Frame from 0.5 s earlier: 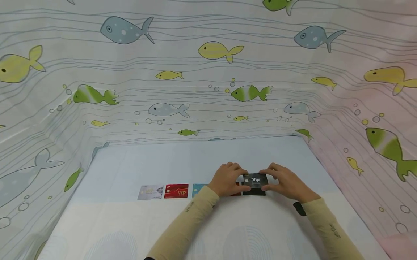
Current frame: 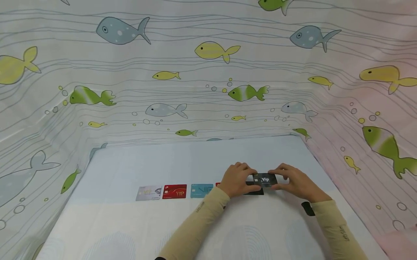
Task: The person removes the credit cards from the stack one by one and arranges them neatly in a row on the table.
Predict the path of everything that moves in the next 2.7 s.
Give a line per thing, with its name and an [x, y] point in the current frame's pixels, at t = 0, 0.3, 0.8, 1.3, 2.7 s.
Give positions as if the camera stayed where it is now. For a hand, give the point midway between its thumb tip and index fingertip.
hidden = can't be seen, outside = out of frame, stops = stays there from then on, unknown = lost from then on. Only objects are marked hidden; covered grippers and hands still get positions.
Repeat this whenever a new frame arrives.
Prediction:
dark gray Vip card: [265, 179] [269, 181] [277, 183] [276, 185] [274, 186]
left hand: [255, 182] [260, 183] [268, 184] [266, 188] [264, 187]
right hand: [267, 182] [272, 183] [279, 185] [278, 187] [277, 187]

